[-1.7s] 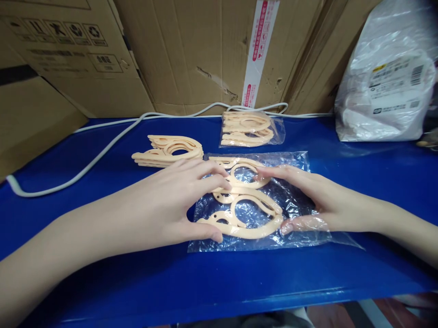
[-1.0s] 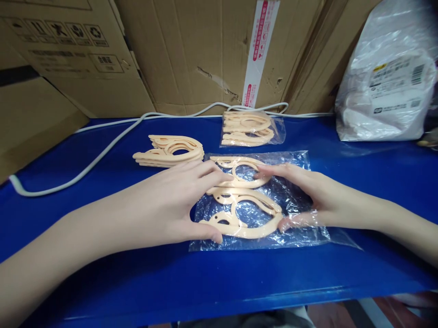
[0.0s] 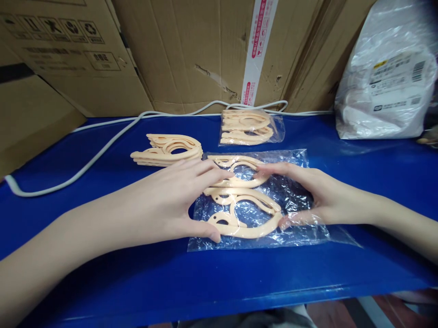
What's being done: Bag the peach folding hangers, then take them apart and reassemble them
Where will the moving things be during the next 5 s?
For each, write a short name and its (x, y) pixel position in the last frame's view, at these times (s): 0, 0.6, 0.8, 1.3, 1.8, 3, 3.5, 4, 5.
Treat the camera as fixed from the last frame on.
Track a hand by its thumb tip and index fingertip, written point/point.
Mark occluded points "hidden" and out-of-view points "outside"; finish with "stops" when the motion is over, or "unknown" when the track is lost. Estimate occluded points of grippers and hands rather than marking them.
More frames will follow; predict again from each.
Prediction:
peach folding hanger: (170, 148) (170, 148) (170, 148) (172, 147) (172, 148) (256, 181) (254, 180) (255, 180) (267, 194)
left hand: (225, 237)/(233, 179) (224, 241)/(234, 184) (220, 218)/(230, 162) (182, 168)/(176, 127) (177, 165)/(175, 126) (256, 218)/(255, 151) (251, 218)/(254, 139) (242, 208)/(247, 143) (259, 224)/(261, 160)
right hand: (283, 228)/(256, 168) (286, 228)/(257, 168) (290, 203)/(265, 166) (300, 185)/(283, 183) (309, 169)/(293, 162) (296, 185)/(310, 172) (295, 188)/(310, 170) (297, 186)/(310, 169) (287, 237)/(286, 157)

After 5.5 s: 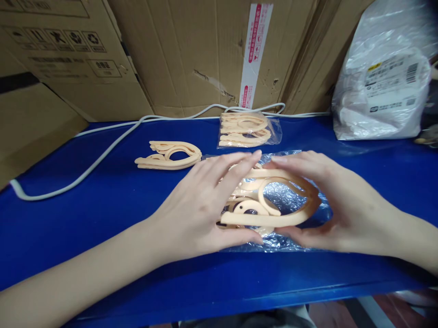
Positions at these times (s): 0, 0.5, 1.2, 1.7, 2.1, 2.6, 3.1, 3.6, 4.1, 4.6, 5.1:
peach folding hanger: (269, 197) (295, 187) (321, 178) (275, 179) (259, 178) (242, 173) (238, 173) stops
left hand: (259, 233)/(257, 159) (199, 161)/(216, 157) (201, 167)/(212, 166) (202, 169)/(213, 167) (202, 178)/(189, 183) (201, 188)/(195, 191) unknown

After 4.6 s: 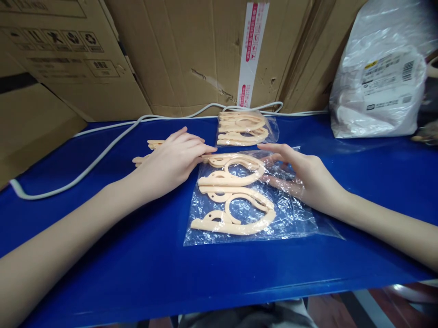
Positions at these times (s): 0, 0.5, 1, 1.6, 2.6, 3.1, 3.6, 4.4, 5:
peach folding hanger: (153, 148) (153, 148) (161, 151) (168, 155) (246, 185) (246, 181) (245, 183) (251, 178) (248, 178)
left hand: (205, 156)/(213, 153) (193, 166)/(178, 183) unknown
right hand: (264, 176)/(258, 150) (261, 178)/(257, 150) (261, 177)/(257, 150) (283, 159)/(278, 137) (278, 191)/(291, 173) (279, 190)/(292, 177) (277, 189)/(291, 178) (261, 208)/(251, 153) (256, 206)/(255, 149)

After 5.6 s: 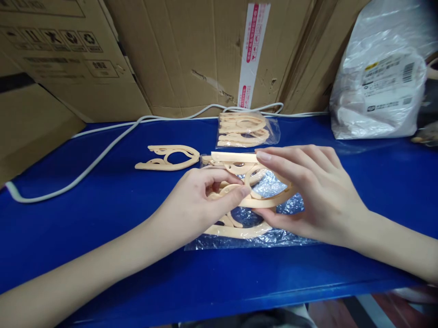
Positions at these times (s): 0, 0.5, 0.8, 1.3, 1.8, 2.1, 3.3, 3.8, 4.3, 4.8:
clear plastic bag of peach hangers: (261, 199) (262, 199) (262, 196) (261, 186) stops
peach folding hanger: (234, 171) (234, 171) (235, 170) (236, 160) stops
peach folding hanger: (252, 180) (336, 161) (334, 176) (282, 186) (255, 194) (251, 194) (244, 196) stops
left hand: (250, 187)/(245, 196) (205, 251)/(224, 160) (208, 249)/(226, 170) (215, 223)/(222, 162) (208, 213)/(219, 159) (209, 216)/(220, 158) (206, 226)/(182, 227) (198, 220)/(184, 222) (202, 179)/(200, 181) (204, 176)/(198, 183)
right hand: (259, 200)/(253, 158) (347, 178)/(323, 129) (342, 186)/(316, 146) (303, 204)/(276, 156) (290, 209)/(265, 150) (292, 207)/(267, 152) (278, 206)/(259, 167) (282, 199)/(261, 159) (280, 177)/(266, 138) (281, 177)/(266, 142)

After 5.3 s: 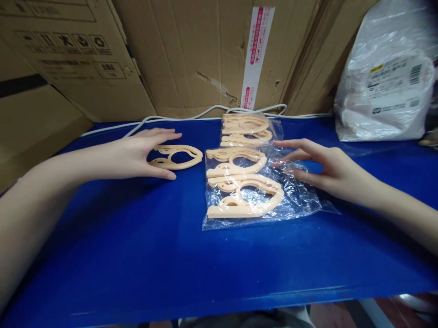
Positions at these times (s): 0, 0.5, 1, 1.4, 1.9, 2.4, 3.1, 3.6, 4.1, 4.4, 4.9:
peach folding hanger: (172, 158) (172, 160) (215, 149) (255, 170) (256, 173) (252, 177) (255, 174) (290, 157) (341, 158) (315, 166) (265, 174)
left hand: (183, 168)/(181, 133) (178, 165)/(176, 136) (209, 170)/(207, 129) (244, 198)/(249, 147) (242, 210)/(248, 138) (246, 213)/(260, 140) (253, 214)/(257, 144) (251, 231)/(264, 127) (228, 215)/(234, 144) (228, 214)/(233, 146) (229, 210)/(234, 151)
right hand: (287, 172)/(274, 145) (298, 159)/(287, 137) (301, 151)/(292, 150) (292, 179)/(315, 162) (298, 183)/(315, 162) (289, 185)/(305, 165) (275, 210)/(275, 150) (297, 192)/(297, 117) (344, 166)/(333, 121) (334, 184)/(307, 133) (305, 191)/(284, 133)

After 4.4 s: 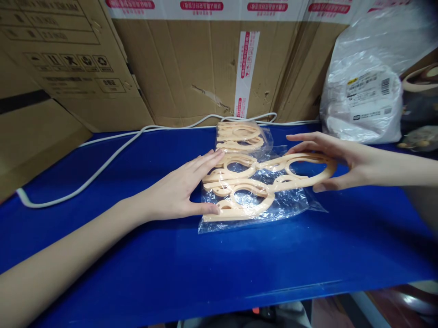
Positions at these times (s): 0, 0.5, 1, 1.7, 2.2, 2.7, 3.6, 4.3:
clear plastic bag of peach hangers: (253, 190) (254, 190) (255, 190) (268, 189) (272, 191) (260, 183) (252, 187) (256, 185)
peach folding hanger: (296, 170) (252, 179) (242, 181) (258, 180) (246, 179) (254, 182) (250, 184) (250, 181)
left hand: (222, 216)/(226, 154) (222, 213)/(227, 158) (221, 199)/(227, 171) (272, 217)/(277, 187) (305, 235)/(315, 209) (360, 225)/(389, 227) (292, 230)/(301, 217) (311, 223)/(297, 221)
right hand: (315, 186)/(290, 141) (290, 193)/(270, 142) (280, 188)/(264, 157) (286, 154)/(287, 129) (304, 141)/(288, 127) (284, 164)/(273, 141) (276, 161)/(263, 161) (289, 160)/(306, 186)

